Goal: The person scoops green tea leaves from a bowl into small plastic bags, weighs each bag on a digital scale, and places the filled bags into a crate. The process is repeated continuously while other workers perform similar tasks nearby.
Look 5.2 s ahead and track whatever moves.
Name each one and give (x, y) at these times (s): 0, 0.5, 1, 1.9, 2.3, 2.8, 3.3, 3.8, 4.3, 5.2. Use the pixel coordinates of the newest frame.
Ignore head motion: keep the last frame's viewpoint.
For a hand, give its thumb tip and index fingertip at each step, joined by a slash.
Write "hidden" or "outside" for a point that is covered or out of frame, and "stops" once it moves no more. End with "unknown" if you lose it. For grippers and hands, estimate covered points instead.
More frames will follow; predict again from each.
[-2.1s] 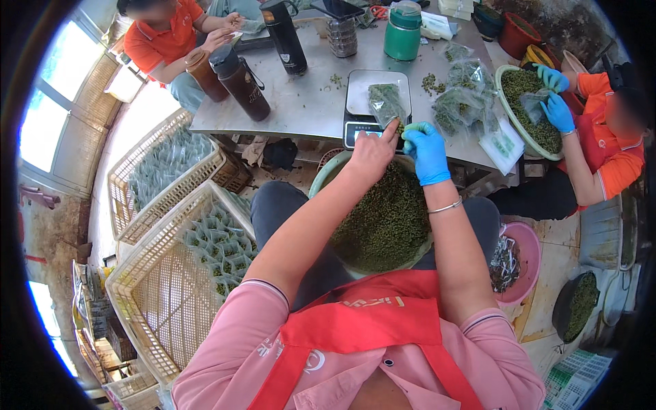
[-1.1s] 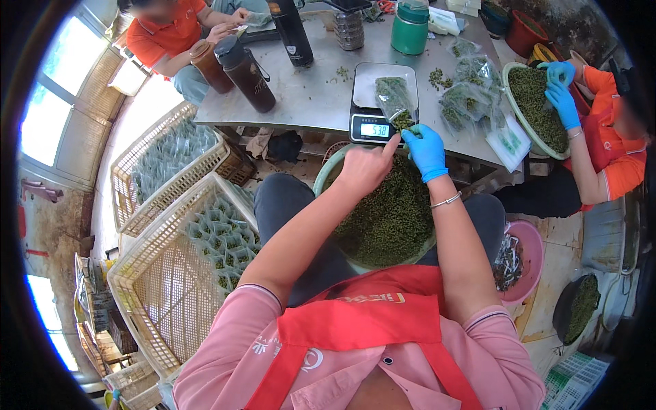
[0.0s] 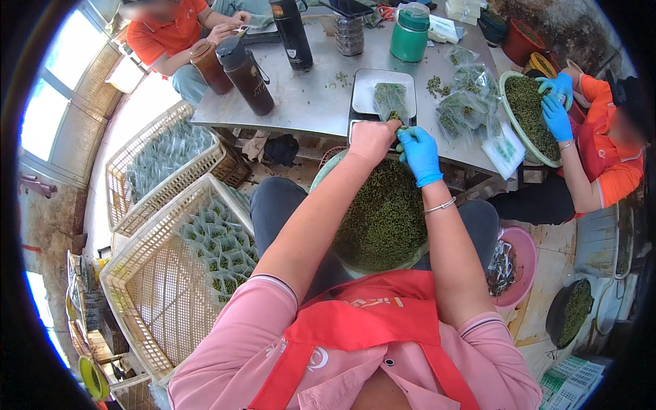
small clear bag of green leaves: (391, 102) (390, 101) (390, 96) (391, 98) (389, 97) (387, 97) (390, 98) (390, 98) (388, 85) (342, 128)
left hand: (392, 134)/(397, 127) (396, 135)/(400, 121) (350, 168)/(354, 153) (353, 175)/(354, 159) (387, 139)/(400, 115) (387, 132)/(394, 118) (388, 180)/(393, 151) (333, 146)/(332, 137) (342, 140)/(337, 129) (341, 147)/(333, 121)
right hand: (398, 133)/(399, 138) (399, 152)/(399, 149) (393, 131)/(395, 111) (409, 138)/(410, 126) (401, 122)/(405, 112) (407, 141)/(405, 142) (403, 182)/(399, 176) (401, 160)/(397, 148) (387, 108)/(388, 101) (347, 147)/(339, 139)

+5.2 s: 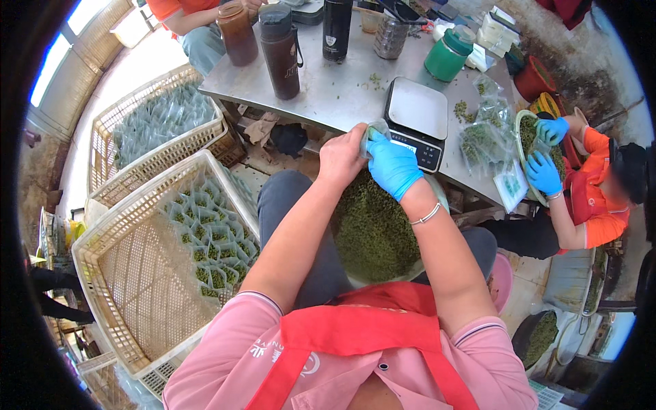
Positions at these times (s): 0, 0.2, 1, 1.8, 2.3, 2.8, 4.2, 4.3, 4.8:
small clear bag of green leaves: (375, 134) (373, 140) (349, 122) (148, 252) (169, 256) hidden hidden hidden hidden
small clear bag of green leaves: (479, 146) (479, 146) (479, 142) (419, 112) stops
small green sprig: hidden hidden hidden hidden hidden hidden (394, 197) (392, 198) (394, 211)
left hand: (365, 152)/(364, 124) (361, 151)/(366, 124) (358, 130)/(334, 116) (145, 253)/(147, 246) (177, 255)/(168, 250) (201, 248)/(189, 252) (386, 210)/(386, 192) (383, 210)/(383, 198) (371, 205)/(370, 208)
right hand: (374, 154)/(366, 144) (380, 164)/(368, 145) (485, 138)/(486, 129) (417, 173)/(413, 159) (395, 204)/(390, 192) (387, 217)/(391, 200) (394, 204)/(397, 195) (394, 205)/(395, 195) (398, 216)/(396, 210)

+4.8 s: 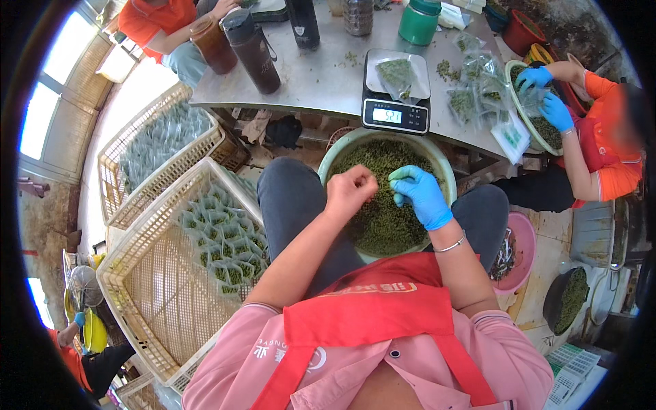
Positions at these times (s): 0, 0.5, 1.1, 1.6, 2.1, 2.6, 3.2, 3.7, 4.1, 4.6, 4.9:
small clear bag of green leaves: (396, 77) (396, 77) (396, 77) (396, 77) (396, 77) (396, 77) (395, 78) (354, 99) (354, 108) (337, 107) (338, 114)
small clear bag of green leaves: hidden hidden hidden hidden hidden hidden hidden hidden hidden (491, 85) (466, 55)
small green sprig: (391, 179) (401, 176) (428, 162) (409, 188) (426, 182) hidden hidden hidden hidden hidden hidden
left hand: (367, 178)/(367, 180) (377, 176)/(378, 176) (417, 140)/(409, 126) (396, 187)/(396, 187) (415, 115)/(410, 112) (380, 155)/(383, 148) (334, 120)/(328, 108) (356, 125)/(341, 103) (349, 128)/(343, 102) (348, 113)/(324, 101) (331, 113)/(320, 111)
right hand: (395, 183)/(393, 178) (407, 173)/(405, 166) (437, 169)/(436, 162) (418, 183)/(416, 176) (430, 183)/(427, 178) (404, 200)/(400, 197) (411, 118)/(410, 99) (362, 119)/(358, 113) (358, 128)/(348, 117) (497, 94)/(497, 78) (474, 71)/(470, 55)

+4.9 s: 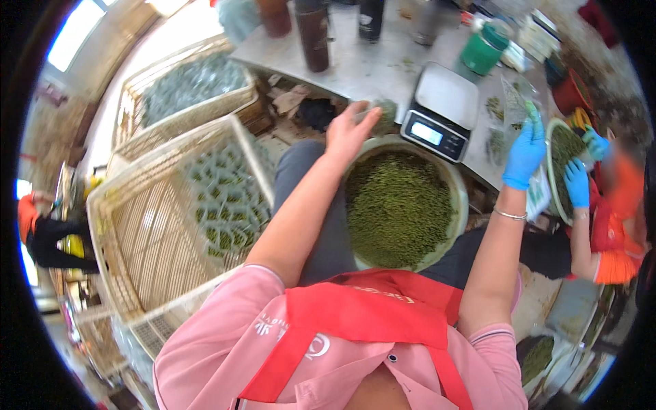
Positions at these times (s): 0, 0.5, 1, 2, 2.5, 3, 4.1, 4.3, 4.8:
small clear bag of green leaves: (379, 115) (171, 176) (181, 186) hidden hidden hidden hidden hidden hidden
small clear bag of green leaves: (523, 102) (451, 100) (451, 100) (451, 100) (455, 117) (451, 109) (451, 107) stops
left hand: (373, 112)/(361, 105) (165, 176)/(163, 172) (194, 189)/(179, 186) (394, 217)/(393, 209) (398, 219)/(398, 211) (424, 187)/(437, 154) (410, 195)/(411, 195) (405, 204)/(406, 197) (414, 159)/(415, 149)
right hand: (524, 119)/(525, 103) (472, 163)/(472, 149) (418, 197)/(418, 182) (450, 156)/(451, 136) (449, 155)/(454, 144) (450, 136)/(456, 132) (429, 186)/(431, 176) (437, 182)/(442, 171) (449, 124)/(463, 121)

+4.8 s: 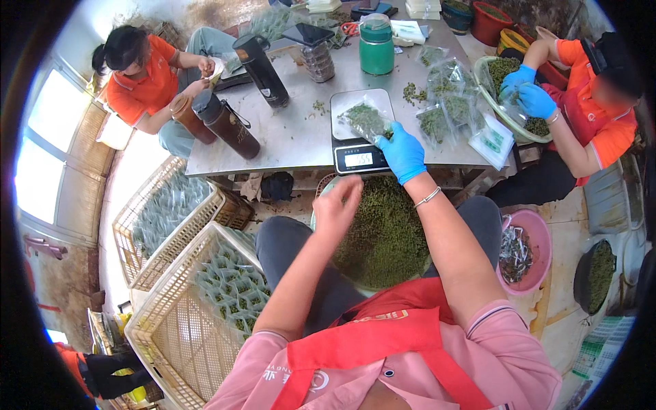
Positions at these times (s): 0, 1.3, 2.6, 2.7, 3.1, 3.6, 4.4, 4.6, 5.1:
small clear bag of green leaves: (365, 120) (374, 120) (366, 119) (359, 116) (321, 155) (321, 157) (311, 159) (313, 157) (298, 167)
small clear bag of green leaves: hidden hidden (454, 109) (454, 109) (454, 109) (454, 109) (454, 109) (462, 110) (369, 111)
left hand: (358, 187)/(356, 178) (369, 126)/(369, 115) (331, 175)/(331, 169) (329, 171)/(327, 165) (330, 169)/(316, 157) (330, 173)/(318, 153) (316, 163)/(301, 154) (316, 160)/(300, 153) (304, 167)/(292, 161)
right hand: (377, 138)/(389, 126) (396, 177)/(396, 173) (385, 156)/(381, 138) (377, 147)/(372, 134) (334, 170)/(329, 162) (334, 174)/(322, 162) (404, 152)/(396, 135) (469, 126)/(461, 104) (390, 119)/(376, 105)

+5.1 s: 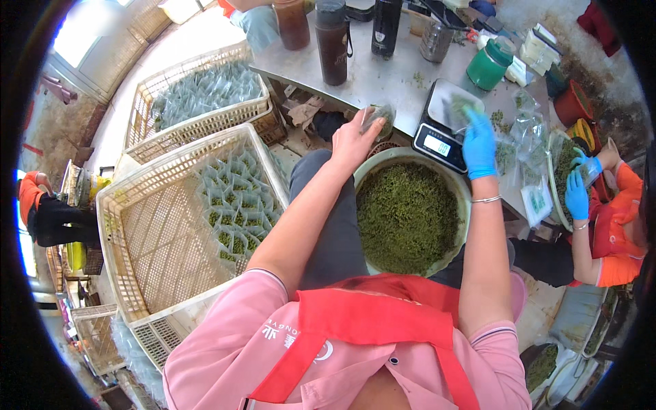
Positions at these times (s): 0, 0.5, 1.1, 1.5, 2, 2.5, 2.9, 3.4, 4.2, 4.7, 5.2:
small clear bag of green leaves: (380, 120) (387, 120) (393, 119) (389, 118) (340, 120) (173, 183) (196, 183) hidden hidden hidden hidden
small green sprig: hidden hidden hidden hidden hidden hidden hidden hidden (460, 133) (462, 152) (455, 183)
left hand: (382, 123)/(369, 110) (392, 133)/(378, 110) (389, 134)/(384, 110) (392, 129)/(378, 110) (319, 114)/(329, 115) (165, 183)/(166, 179) (196, 183)/(191, 183) (243, 285)/(262, 283) outside outside (396, 405)/(421, 404)
right hand: (476, 129)/(472, 110) (400, 141)/(396, 113) (394, 134)/(391, 125) (411, 196)/(413, 179) (414, 213)/(419, 206) (424, 214)/(424, 206) (426, 217)/(424, 210) (425, 211)/(424, 200) (457, 143)/(458, 142) (466, 152)/(469, 156) (462, 186)/(459, 189)

